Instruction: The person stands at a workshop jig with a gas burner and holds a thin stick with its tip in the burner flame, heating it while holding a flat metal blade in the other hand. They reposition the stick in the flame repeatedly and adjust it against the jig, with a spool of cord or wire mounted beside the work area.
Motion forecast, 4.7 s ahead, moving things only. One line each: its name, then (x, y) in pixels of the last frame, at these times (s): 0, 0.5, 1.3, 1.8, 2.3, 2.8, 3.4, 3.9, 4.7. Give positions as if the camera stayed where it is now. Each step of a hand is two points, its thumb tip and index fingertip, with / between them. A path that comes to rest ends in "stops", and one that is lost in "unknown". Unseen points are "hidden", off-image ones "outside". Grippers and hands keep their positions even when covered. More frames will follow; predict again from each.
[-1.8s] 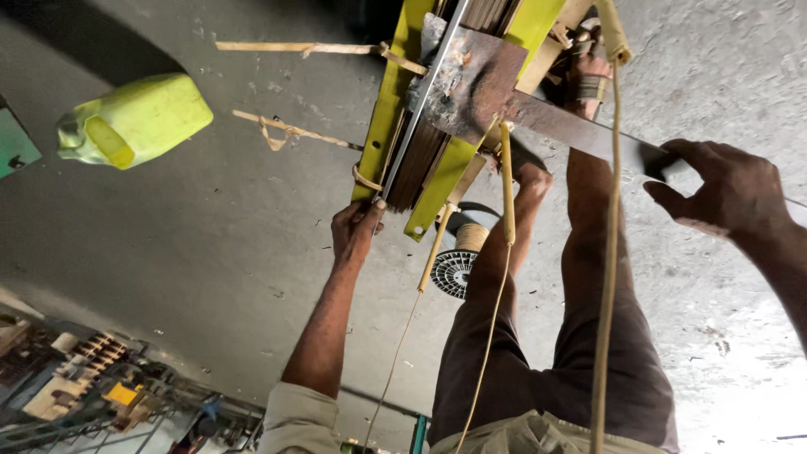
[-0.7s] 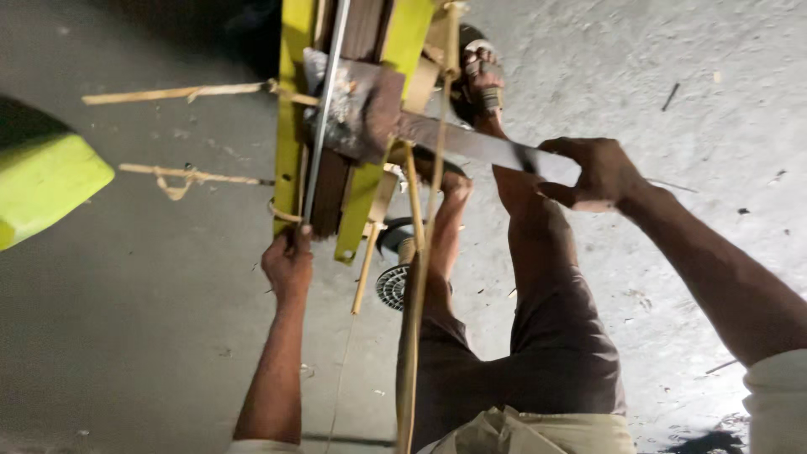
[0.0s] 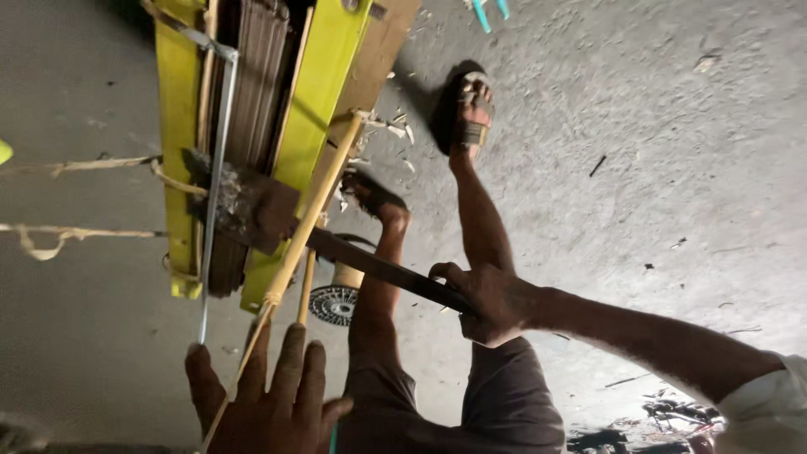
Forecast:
metal plate with long flat handle: (359, 260) (371, 292) (387, 255) (354, 208) (412, 206) (459, 166) (461, 161) (461, 160) (439, 168)
tin snips with teal handles: (489, 13) (489, 13) (509, 177) (325, 359) (194, 250) (260, 267) (242, 253) (321, 154) (331, 191)
left hand: (354, 374)/(326, 343) (409, 314)/(440, 306) (434, 280)/(445, 264) (408, 244)/(438, 223) (425, 226)/(462, 218) (483, 224)/(519, 226) (487, 232)/(526, 233) (492, 231)/(526, 233) (470, 228)/(505, 228)
right hand: (470, 320)/(435, 279) (465, 267)/(443, 257) (553, 232)/(557, 163) (415, 348)/(390, 339) (126, 271)/(86, 272) (204, 355)/(164, 343) (179, 335)/(135, 341) (275, 207)/(253, 215) (267, 281)/(267, 232)

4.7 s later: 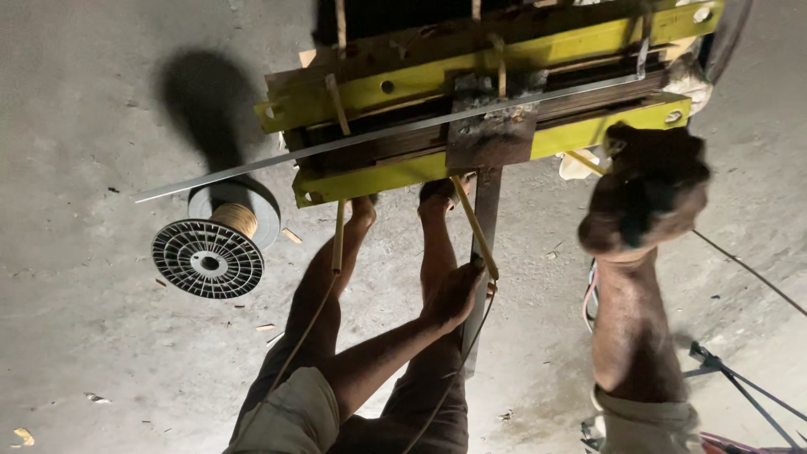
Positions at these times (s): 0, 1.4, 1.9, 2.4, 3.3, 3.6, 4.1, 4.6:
metal plate with long flat handle: (485, 208) (465, 208) (467, 207) stops
tin snips with teal handles: (637, 189) (574, 117) (578, 129) (584, 125) stops
long thin silver metal strip: (397, 129) (397, 129) (397, 129) (397, 129) (397, 129) (397, 129) (428, 114) (420, 112)
left hand: (484, 261)/(496, 275) (467, 260)/(474, 264) (470, 256)/(475, 260) (468, 252)/(479, 262) (299, 371)/(298, 362) (144, 96)/(141, 99) (307, 146)/(310, 127) (307, 138)/(308, 131)
right hand: (633, 210)/(613, 180) (527, 180)/(524, 155) (525, 162)/(530, 139) (541, 199)/(553, 180) (465, 297)/(470, 276) (463, 293)/(467, 275) (461, 299)/(464, 280) (460, 295)/(461, 284)

